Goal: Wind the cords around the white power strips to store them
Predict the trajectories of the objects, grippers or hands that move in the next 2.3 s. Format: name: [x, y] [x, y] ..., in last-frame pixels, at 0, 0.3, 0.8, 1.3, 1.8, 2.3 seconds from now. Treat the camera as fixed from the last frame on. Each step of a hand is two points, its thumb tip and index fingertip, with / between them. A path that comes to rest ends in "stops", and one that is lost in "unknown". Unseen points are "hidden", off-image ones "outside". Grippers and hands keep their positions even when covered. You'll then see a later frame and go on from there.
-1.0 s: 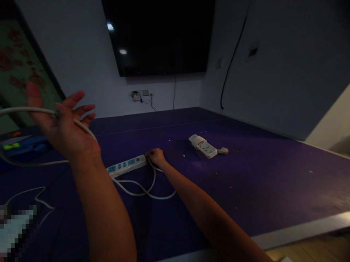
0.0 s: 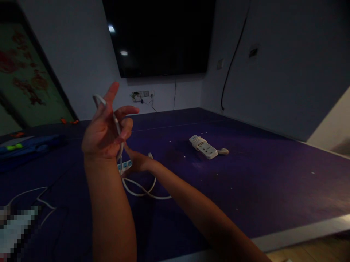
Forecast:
white power strip with blue sockets and cord: [126, 167] [124, 170] [131, 166] [134, 165] [124, 168] [137, 160]
left hand: [107, 104]/[117, 84] [74, 101]/[86, 79] [129, 113]/[134, 118] [131, 110]/[129, 111] [27, 118]/[35, 120] [35, 126]/[39, 122]
right hand: [121, 183]/[120, 142] [113, 168]/[130, 139] [137, 121]/[140, 111] [137, 132]/[137, 121] [137, 172]/[136, 173] [149, 127]/[150, 134]

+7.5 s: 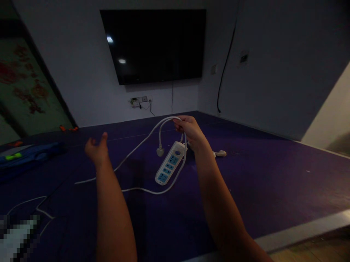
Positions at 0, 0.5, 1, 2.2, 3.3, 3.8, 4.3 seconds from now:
white power strip with blue sockets and cord: [171, 163] [170, 163] [167, 165] [163, 167] [160, 165] [169, 159] [168, 154]
right hand: [172, 120]/[174, 124] [169, 124]/[166, 124] [167, 120]/[164, 118] [154, 127]/[156, 103] [165, 146]/[153, 119] [156, 142]/[150, 118] [161, 123]/[162, 118]

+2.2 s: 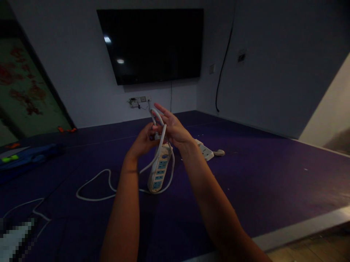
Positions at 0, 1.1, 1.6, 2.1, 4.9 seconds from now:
white power strip with blue sockets and cord: [160, 167] [157, 166] [167, 160] [166, 155] [156, 168]
left hand: [166, 140]/[163, 130] [161, 136]/[157, 130] [163, 130]/[161, 131] [149, 120]/[151, 117] [24, 148]/[42, 145]
right hand: [151, 127]/[152, 104] [162, 147]/[150, 119] [153, 142]/[148, 118] [158, 123]/[160, 119] unknown

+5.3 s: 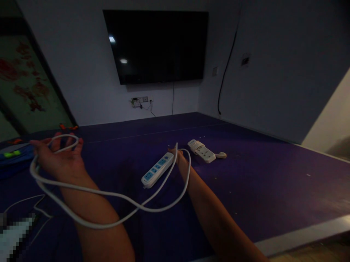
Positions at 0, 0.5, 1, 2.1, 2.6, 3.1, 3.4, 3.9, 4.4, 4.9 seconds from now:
left hand: [32, 139]/[49, 141] [37, 141]/[51, 142] [45, 141]/[56, 140] [72, 134]/[73, 136] unknown

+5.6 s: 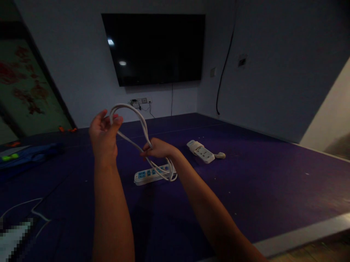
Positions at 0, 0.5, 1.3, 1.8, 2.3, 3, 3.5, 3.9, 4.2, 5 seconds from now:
left hand: [123, 117]/[110, 113] [158, 136]/[154, 139] [149, 132]/[148, 135] [151, 131]/[150, 133] [151, 132]/[151, 134] [158, 138]/[151, 141] [157, 135]/[156, 146] [137, 123]/[148, 141] [142, 125]/[152, 128] [134, 131]/[139, 127]
right hand: [141, 156]/[144, 161] [149, 144]/[153, 149] [161, 121]/[160, 132] [163, 114]/[151, 127] [156, 126]/[149, 141] [168, 125]/[158, 138] [163, 126]/[158, 141] [152, 129]/[149, 145] [148, 130]/[146, 147] [156, 130]/[155, 132]

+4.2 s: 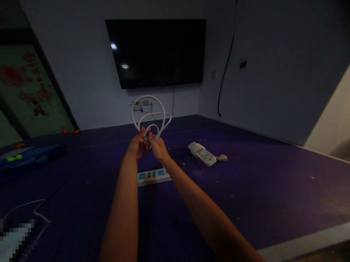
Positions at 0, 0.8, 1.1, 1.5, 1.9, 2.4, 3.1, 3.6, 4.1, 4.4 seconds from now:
white power strip with blue sockets and cord: [154, 176] [154, 176] [155, 176] [157, 175] [157, 176] [157, 175] [157, 176] [157, 177] [156, 179] [155, 183]
left hand: [143, 127]/[153, 130] [135, 133]/[140, 129] unknown
right hand: [149, 132]/[148, 150] [157, 132]/[156, 134] unknown

